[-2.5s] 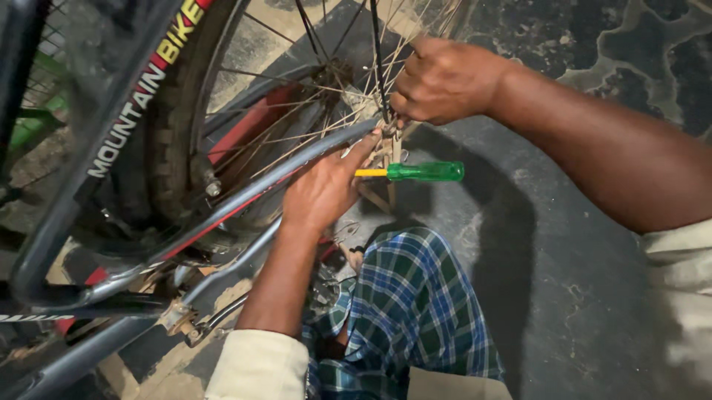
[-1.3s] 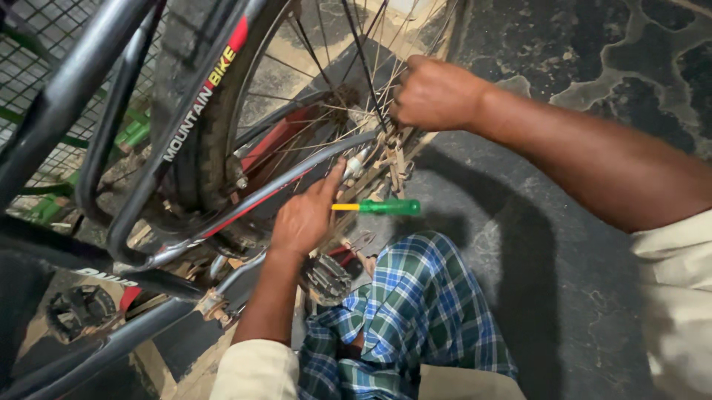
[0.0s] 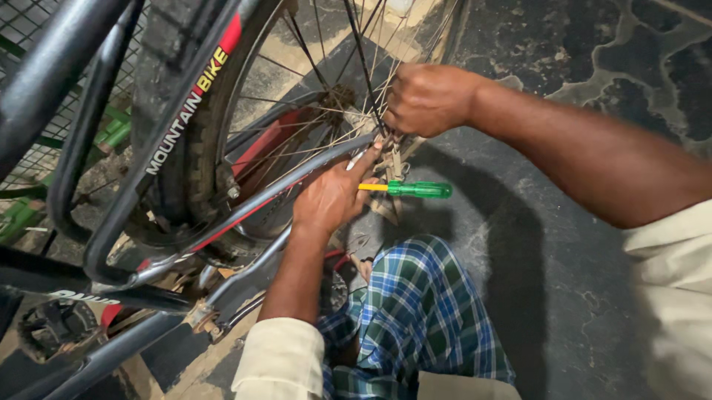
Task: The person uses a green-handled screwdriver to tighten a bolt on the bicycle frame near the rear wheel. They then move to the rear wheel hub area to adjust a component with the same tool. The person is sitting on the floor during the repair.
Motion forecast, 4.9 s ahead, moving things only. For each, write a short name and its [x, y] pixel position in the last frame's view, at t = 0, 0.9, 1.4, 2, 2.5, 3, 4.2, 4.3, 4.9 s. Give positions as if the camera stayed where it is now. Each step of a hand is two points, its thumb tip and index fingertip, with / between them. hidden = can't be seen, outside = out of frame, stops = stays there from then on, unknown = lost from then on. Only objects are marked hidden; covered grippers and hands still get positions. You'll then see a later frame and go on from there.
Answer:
left hand: [369, 189]/[379, 145] [369, 184]/[376, 145] [369, 187]/[374, 146] [365, 191]/[377, 147] [363, 192]/[374, 149] [357, 194]/[374, 152] [352, 187]/[366, 147] stops
right hand: [402, 117]/[414, 105] [417, 129]/[429, 129] [410, 121]/[417, 118] [407, 112]/[414, 108] [399, 138]/[404, 127] [397, 131]/[401, 118] [421, 123]/[418, 120] [415, 120]/[414, 118] [406, 128]/[415, 123]

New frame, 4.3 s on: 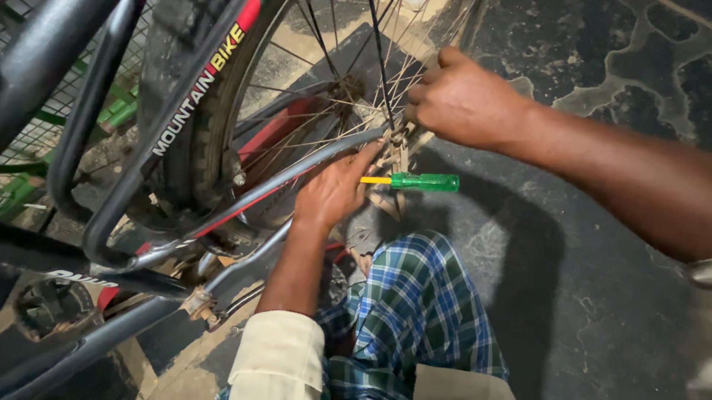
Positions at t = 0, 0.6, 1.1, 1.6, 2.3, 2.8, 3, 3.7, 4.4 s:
right hand: [432, 117]/[431, 115] [422, 125]/[431, 120] [411, 132]/[422, 126] [424, 110]/[427, 109] [422, 117]/[423, 116] [421, 112]/[418, 115] [425, 109]/[423, 110] [438, 116]/[429, 116] [419, 127]/[420, 123]

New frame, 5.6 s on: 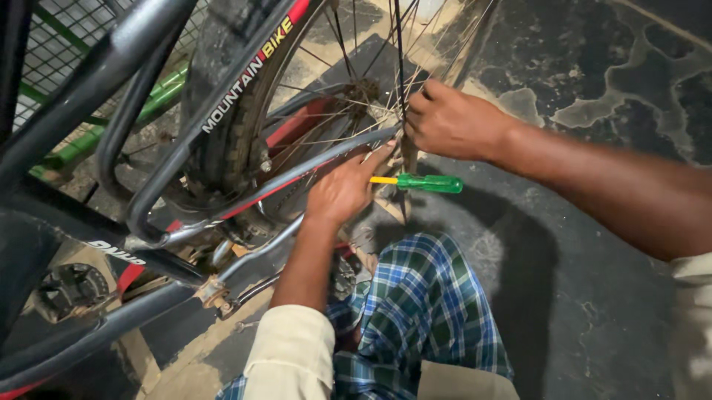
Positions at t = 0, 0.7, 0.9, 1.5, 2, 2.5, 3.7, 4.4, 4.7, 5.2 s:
green-handled screwdriver: [407, 182] [341, 203] [354, 206] [348, 206] [329, 265] [322, 235] [305, 266] [329, 249] [317, 249] [314, 245]
left hand: [363, 183]/[390, 144] [320, 205]/[319, 178] [328, 200]/[327, 176] [321, 205]/[321, 179] [295, 250]/[279, 232] [293, 253]/[292, 229] [302, 235]/[296, 237] [293, 265]/[280, 264] [268, 264]/[263, 263] [283, 256]/[270, 248]
right hand: [425, 132]/[427, 122] [382, 246]/[379, 245] [349, 258]/[354, 258] [367, 230]/[368, 206] [341, 278]/[346, 257] [379, 205]/[362, 158] [291, 168]/[300, 163] [279, 200]/[294, 168] [276, 195]/[294, 167] [269, 181]/[291, 168]

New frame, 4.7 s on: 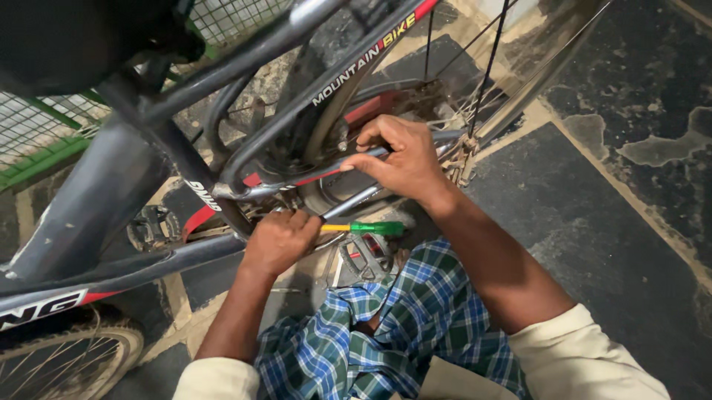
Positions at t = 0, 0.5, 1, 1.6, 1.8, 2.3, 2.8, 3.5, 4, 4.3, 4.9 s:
green-handled screwdriver: [358, 228] [357, 223] [364, 230] [364, 224] [368, 227] [368, 227] [361, 228] [361, 228] [362, 227] [361, 227] [274, 226]
bicycle rear wheel: [443, 111] [446, 107] [445, 105] [446, 113] [438, 117] [459, 109] [454, 111] [448, 111] stops
left hand: [310, 231]/[307, 228] [326, 226]/[317, 216] [324, 227]/[329, 209] [324, 219]/[332, 207] [328, 218]/[337, 203] [334, 223]/[340, 205] [326, 228]/[331, 209] [325, 227]/[331, 207] [324, 226]/[330, 207] [323, 223]/[328, 207] [302, 219]/[297, 210]
right hand: [344, 166]/[367, 144] [343, 151]/[365, 144] [345, 140]/[363, 145] [436, 70]/[485, 33] [436, 46]/[497, 14] [401, 150]/[428, 88] [351, 152]/[371, 144] [349, 142]/[370, 147] [347, 148]/[371, 146] [355, 157]/[374, 148] [319, 293]/[291, 240]

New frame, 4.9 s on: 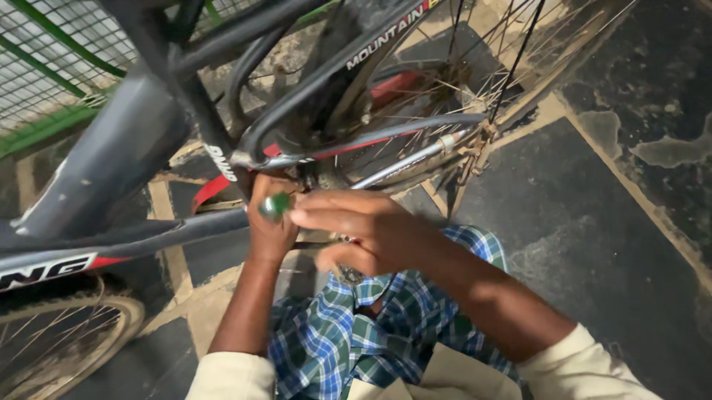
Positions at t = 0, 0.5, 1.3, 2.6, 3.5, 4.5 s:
green-handled screwdriver: [277, 204] [272, 189] hidden [299, 238] [290, 236] hidden
left hand: [306, 198]/[300, 189] [284, 199]/[293, 186] [275, 216]/[280, 200] [289, 214]/[287, 200] [287, 214]/[285, 198] [286, 213]/[277, 199]
right hand: [326, 271]/[299, 214] [267, 209]/[248, 174] [263, 217]/[253, 200] [296, 286]/[297, 279] [277, 293]/[278, 270] [262, 246]/[215, 234]

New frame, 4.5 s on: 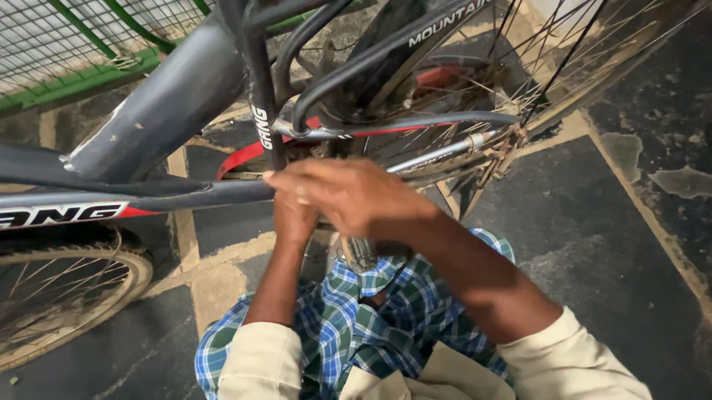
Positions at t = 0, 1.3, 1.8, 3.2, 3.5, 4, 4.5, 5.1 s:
left hand: [318, 185]/[311, 170] [317, 190]/[316, 180] [316, 189]/[312, 183] [316, 189]/[321, 176] [312, 187]/[314, 180] [309, 186]/[315, 176] [308, 187]/[315, 180] [313, 187]/[313, 187]
right hand: [306, 203]/[269, 181] [299, 196]/[273, 183] [298, 197]/[268, 190] [291, 186]/[302, 155] [295, 189]/[271, 164] [290, 183]/[271, 155] [280, 180]/[306, 149] [283, 183]/[305, 149]

